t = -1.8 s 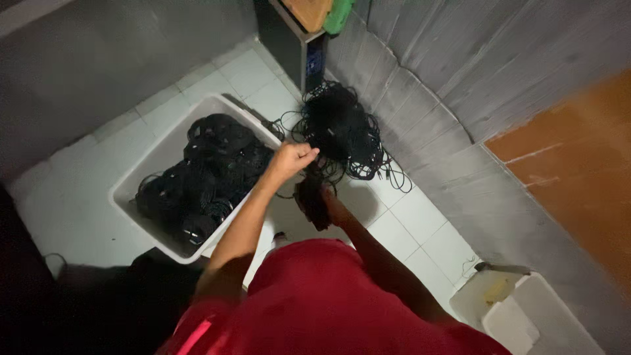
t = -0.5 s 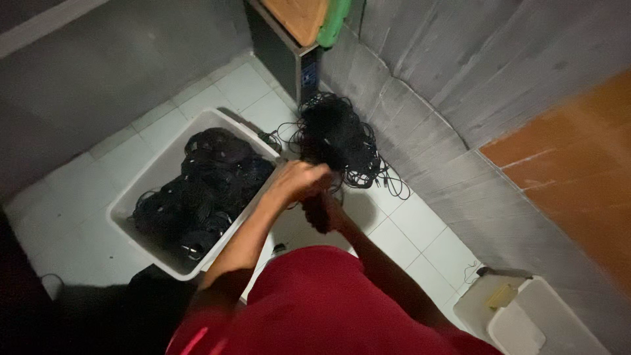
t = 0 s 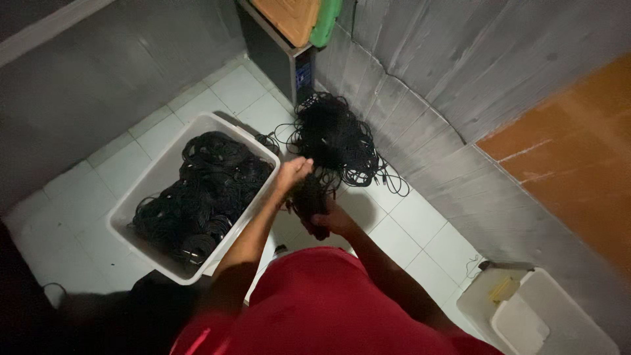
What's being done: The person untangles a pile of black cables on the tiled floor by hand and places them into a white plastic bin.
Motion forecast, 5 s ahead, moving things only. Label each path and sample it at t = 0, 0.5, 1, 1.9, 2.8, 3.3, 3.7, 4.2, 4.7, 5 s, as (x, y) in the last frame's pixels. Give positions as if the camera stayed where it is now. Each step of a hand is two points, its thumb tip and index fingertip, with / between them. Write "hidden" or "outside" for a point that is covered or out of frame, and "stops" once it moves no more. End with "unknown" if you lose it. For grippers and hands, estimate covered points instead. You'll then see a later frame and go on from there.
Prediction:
black cable coil: (313, 205) (331, 168) (332, 169) (321, 198) (248, 183) (231, 169) (221, 160) (217, 166) (222, 171) (230, 175)
left hand: (310, 162)/(306, 171) (320, 211)/(321, 205) (329, 220)/(326, 215) (330, 212)/(314, 177) (235, 177)/(231, 181) (205, 157)/(204, 156) (194, 152)/(193, 155) (193, 160)/(195, 166) (213, 164)/(201, 162) (217, 167)/(206, 163)
right hand: (309, 217)/(306, 209) (328, 173)/(332, 158) (313, 183)/(328, 191) (312, 184)/(307, 201) (250, 178)/(254, 173) (230, 165)/(235, 150) (209, 143)/(215, 142) (211, 156)/(217, 143) (216, 163)/(216, 150) (222, 166)/(229, 164)

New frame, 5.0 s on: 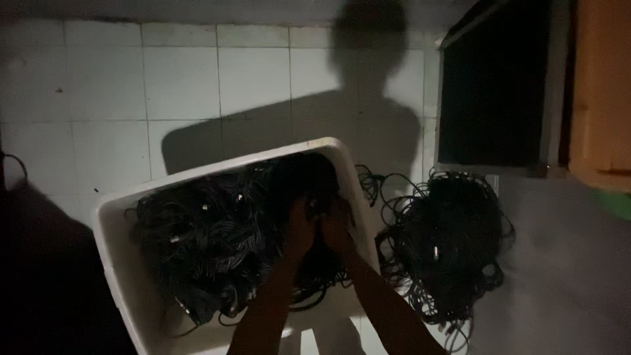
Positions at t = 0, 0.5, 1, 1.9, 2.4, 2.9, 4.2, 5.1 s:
black cable coil: (317, 217) (319, 226) (322, 297) outside stops
large black cable coil: hidden hidden hidden (489, 302) (489, 302) (489, 302) outside outside
left hand: (313, 212)/(303, 194) (317, 213)/(304, 194) (318, 286)/(316, 262) outside outside (467, 347)/(462, 335) outside outside
right hand: (319, 210)/(328, 208) (321, 209)/(330, 194) (327, 279)/(352, 254) outside outside outside/(470, 354) outside outside

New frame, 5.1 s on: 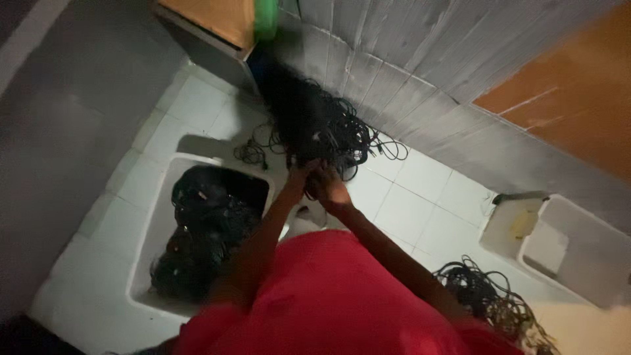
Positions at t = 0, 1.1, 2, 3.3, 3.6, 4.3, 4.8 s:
large black cable coil: (314, 163) (329, 169) (330, 180) stops
left hand: (314, 165)/(317, 161) (300, 165)/(312, 165) (315, 176)/(315, 165) (320, 177)/(309, 155) (319, 169)/(301, 153) (308, 170)/(308, 162) (305, 160)/(309, 151)
right hand: (317, 185)/(316, 170) (340, 163)/(353, 127) (341, 172)/(339, 165) (339, 167)/(338, 153) (343, 160)/(342, 149) (342, 166)/(336, 157) (342, 163)/(338, 155)

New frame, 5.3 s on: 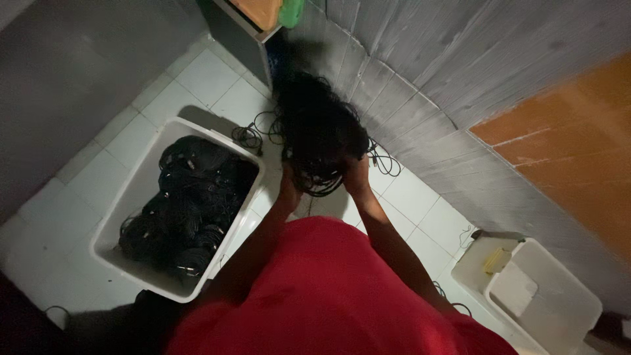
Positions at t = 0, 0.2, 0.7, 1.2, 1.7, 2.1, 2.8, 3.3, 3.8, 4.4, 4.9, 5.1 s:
large black cable coil: (321, 160) (321, 159) (317, 152) (311, 152) (305, 152) (305, 164) (323, 199) (288, 225) (221, 238) (185, 217) (201, 207) (212, 210)
left hand: (284, 161)/(298, 153) (276, 165)/(288, 157) (291, 164)/(291, 147) (294, 159)/(292, 149) (293, 156)/(297, 150) (292, 169)/(297, 164) (306, 200)/(306, 200) (269, 240)/(263, 229) (200, 254)/(192, 245) (165, 229)/(159, 232) (188, 218)/(179, 220) (196, 218)/(185, 219)
right hand: (341, 151)/(338, 141) (341, 151)/(338, 146) (336, 157)/(333, 151) (324, 164)/(319, 152) (313, 167)/(310, 154) (310, 173)/(311, 164) (342, 200)/(338, 186) (303, 221)/(300, 217) (223, 233)/(230, 223) (182, 207)/(200, 211) (203, 198)/(211, 191) (215, 207)/(221, 199)

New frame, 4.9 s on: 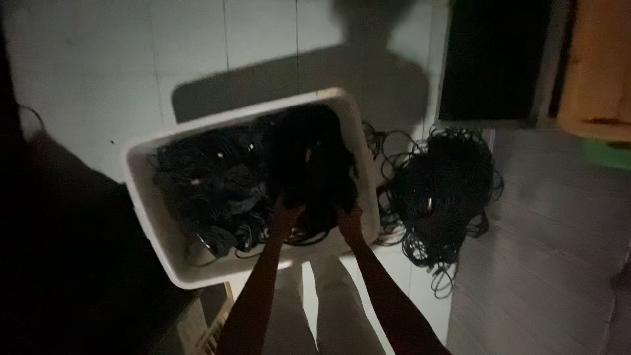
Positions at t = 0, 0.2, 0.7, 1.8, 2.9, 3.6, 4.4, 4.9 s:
large black cable coil: (315, 197) (314, 192) (313, 189) (320, 193) (416, 304) stops
loose black cable bundle: hidden hidden hidden hidden (456, 270) (456, 270) (463, 277) (500, 344)
left hand: (298, 204)/(286, 192) (297, 197)/(286, 184) (309, 208)/(297, 187) (314, 206)/(298, 188) (400, 320)/(401, 313) (430, 295)/(427, 290) (444, 281)/(448, 271) outside/(500, 344)
right hand: (333, 206)/(342, 199) (325, 209)/(335, 201) (319, 203)/(337, 188) (319, 202)/(336, 184) (400, 344)/(418, 339) (427, 309)/(436, 305) (455, 285)/(462, 286) (507, 354)/(507, 348)

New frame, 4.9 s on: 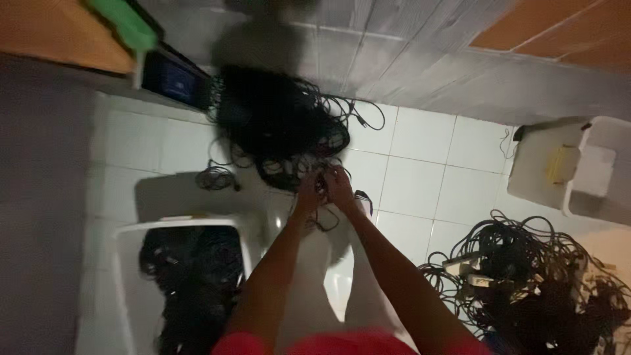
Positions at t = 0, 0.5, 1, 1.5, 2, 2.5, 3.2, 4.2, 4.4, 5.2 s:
loose black cable bundle: (317, 176) (309, 217) (325, 201) (352, 198) (346, 194) (354, 196) (360, 199) (353, 224) (347, 208) (351, 213)
left hand: (331, 181)/(326, 171) (322, 208)/(313, 195) (327, 189)/(310, 171) (347, 187)/(335, 167) (310, 161)/(306, 152) (319, 164)/(320, 159) (341, 194)/(328, 161) (349, 219)/(352, 186) (346, 206)/(338, 177) (345, 203)/(332, 182)
right hand: (327, 173)/(328, 168) (328, 221)/(323, 208) (344, 196)/(340, 186) (361, 198)/(368, 159) (360, 174)/(359, 152) (366, 181)/(357, 172) (364, 196)/(359, 173) (354, 211)/(348, 198) (354, 200)/(354, 193) (351, 207)/(349, 193)

